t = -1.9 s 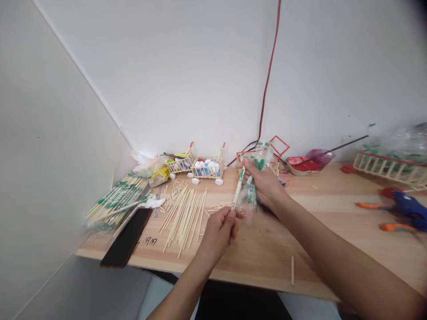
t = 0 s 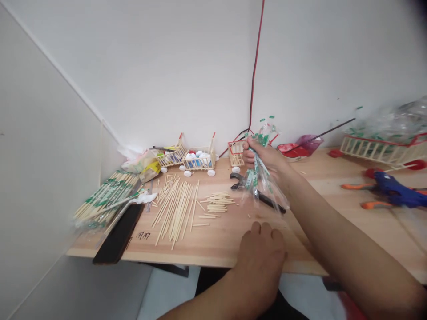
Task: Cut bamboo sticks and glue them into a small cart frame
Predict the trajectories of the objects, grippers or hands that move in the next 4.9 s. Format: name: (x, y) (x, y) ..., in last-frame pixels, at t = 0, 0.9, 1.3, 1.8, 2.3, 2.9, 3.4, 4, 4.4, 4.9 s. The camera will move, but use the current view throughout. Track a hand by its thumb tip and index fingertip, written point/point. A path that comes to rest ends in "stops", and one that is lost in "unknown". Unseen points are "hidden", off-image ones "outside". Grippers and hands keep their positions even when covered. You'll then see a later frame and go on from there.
bunch of clear and green plastic wrappers: (260, 169) (260, 162) (255, 166) (241, 172) (244, 166) (231, 198) (234, 196) (234, 184) stops
pair of bamboo chopsticks: hidden hidden hidden (189, 181) (227, 178) (204, 176) (143, 201) hidden hidden hidden
left hand: (283, 264)/(280, 250) (202, 187)/(205, 186) (118, 201)/(123, 199) (186, 187)/(188, 195) (226, 194)/(230, 208) (199, 170)/(200, 178) (138, 171)/(136, 176) (129, 202)/(128, 205) (119, 199)/(123, 201) (212, 197)/(212, 202)
right hand: (244, 134)/(246, 148) (255, 127)/(256, 140) (236, 146)/(235, 144) (226, 151)/(220, 157) (231, 147)/(231, 161) (203, 185)/(211, 198) (208, 183)/(218, 196) (213, 171)/(223, 170) (215, 167)/(217, 170) (215, 161)/(214, 171)

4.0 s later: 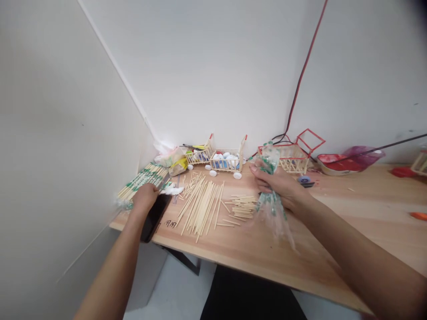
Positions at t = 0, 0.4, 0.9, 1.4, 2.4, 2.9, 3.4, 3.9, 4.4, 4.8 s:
bunch of clear and green plastic wrappers: (270, 188) (269, 186) (270, 188) (265, 182) (270, 202) (275, 193) (277, 191) (276, 181) stops
pair of bamboo chopsticks: hidden hidden (245, 188) (250, 188) (184, 203) hidden hidden hidden hidden hidden
short bamboo stick: (225, 226) (225, 226) (225, 226) (225, 226) (225, 226) (229, 239) hidden hidden hidden hidden
left hand: (160, 191)/(159, 193) (154, 186)/(156, 188) (243, 198)/(242, 203) (252, 198)/(253, 213) (195, 174)/(195, 181) (225, 234)/(224, 240) (236, 209)/(236, 211) (151, 184)/(151, 183) (143, 185)/(139, 187) (149, 173)/(148, 176)
right hand: (248, 171)/(257, 172) (249, 168)/(249, 171) (252, 162)/(247, 172) (249, 166)/(252, 178) (244, 178)/(250, 190) (254, 164)/(256, 174) (257, 162)/(260, 171) (262, 156)/(270, 168) (259, 159)/(267, 171) (258, 161)/(256, 166)

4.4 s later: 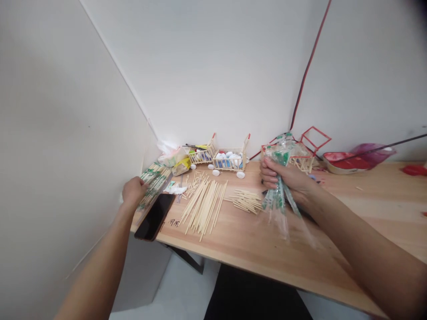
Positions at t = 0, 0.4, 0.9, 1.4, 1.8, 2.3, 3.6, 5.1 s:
bunch of clear and green plastic wrappers: (279, 180) (279, 179) (273, 185) (266, 189) (264, 211) (270, 203) (274, 187) (274, 180)
pair of bamboo chopsticks: hidden (150, 167) (251, 188) (252, 175) (222, 184) (190, 207) hidden hidden
pair of bamboo chopsticks: hidden hidden hidden hidden hidden hidden (243, 185) (252, 180)
left hand: (147, 185)/(144, 187) (153, 174)/(152, 176) (251, 202)/(250, 209) (251, 197)/(252, 211) (213, 160)/(214, 172) (198, 172)/(194, 180) (241, 196)/(240, 202) (250, 203)/(250, 220)
right hand: (262, 159)/(270, 170) (261, 160)/(259, 166) (255, 161)/(252, 169) (246, 171)/(246, 181) (231, 203)/(242, 215) (245, 181)/(251, 194) (251, 167)/(250, 171) (258, 162)/(264, 172)

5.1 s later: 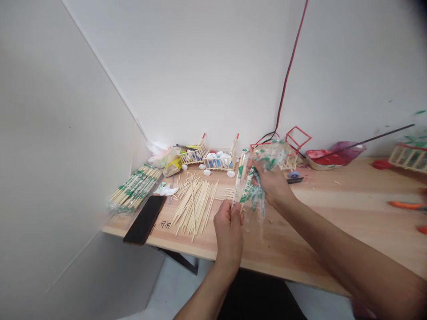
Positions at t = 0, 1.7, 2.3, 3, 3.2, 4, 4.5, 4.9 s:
bunch of clear and green plastic wrappers: (260, 178) (256, 185) (246, 194) (254, 216) (253, 201) (262, 184) (253, 183) (237, 174)
pair of bamboo chopsticks: (240, 179) (223, 175) (233, 170) (180, 177) hidden hidden hidden hidden
left hand: (238, 201)/(239, 217) (222, 194)/(225, 201) (237, 192)/(238, 203) (168, 159)/(166, 168) unknown
right hand: (245, 161)/(251, 170) (246, 157)/(244, 162) (230, 178)/(234, 187) (226, 213)/(235, 218) (232, 178)/(236, 186) (251, 160)/(249, 167) (243, 165)/(245, 173) (244, 179)/(246, 183)

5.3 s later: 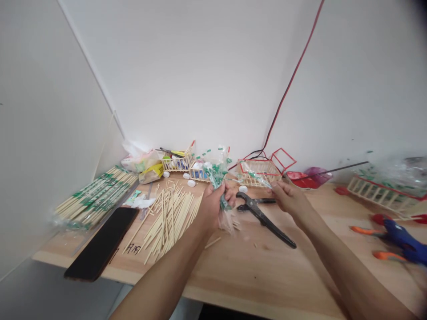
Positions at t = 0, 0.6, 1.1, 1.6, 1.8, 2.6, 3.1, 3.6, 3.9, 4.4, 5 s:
bunch of clear and green plastic wrappers: (220, 187) (236, 191) (257, 206) (226, 192) (232, 194) (243, 194) (245, 199) (249, 208) (259, 220) (254, 219) (253, 220)
clear and green plastic wrapper strip: hidden (260, 187) (279, 180) (310, 185) (279, 190) (271, 203) hidden hidden hidden hidden hidden
left hand: (231, 181)/(228, 189) (246, 190)/(243, 200) (266, 211)/(273, 226) (237, 185)/(237, 192) (244, 187)/(244, 195) (246, 202)/(243, 215) (239, 209)/(246, 212) (241, 216)/(248, 216) (255, 211)/(261, 197) (251, 208)/(264, 211) (256, 210)/(254, 214)

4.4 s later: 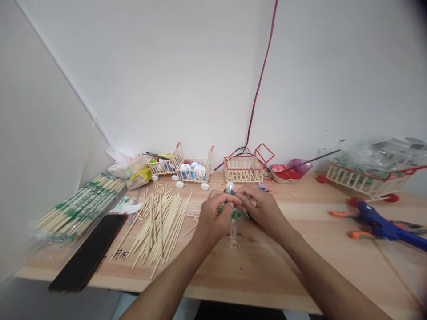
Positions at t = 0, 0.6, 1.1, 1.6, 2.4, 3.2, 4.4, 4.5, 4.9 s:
left hand: (231, 203)/(242, 204) (236, 204)/(235, 208) (235, 204)/(235, 208) (234, 205)/(227, 201) (234, 204)/(236, 200) (238, 206)/(236, 202) (236, 202)/(239, 203) (237, 202)/(239, 205) (233, 200)/(234, 203)
right hand: (238, 194)/(239, 204) (239, 196)/(236, 195) (240, 196)/(238, 201) (240, 207)/(237, 212) (243, 200)/(237, 204) (239, 203)/(237, 205) (246, 198)/(242, 199) (248, 196)/(244, 195) (244, 193)/(243, 192)

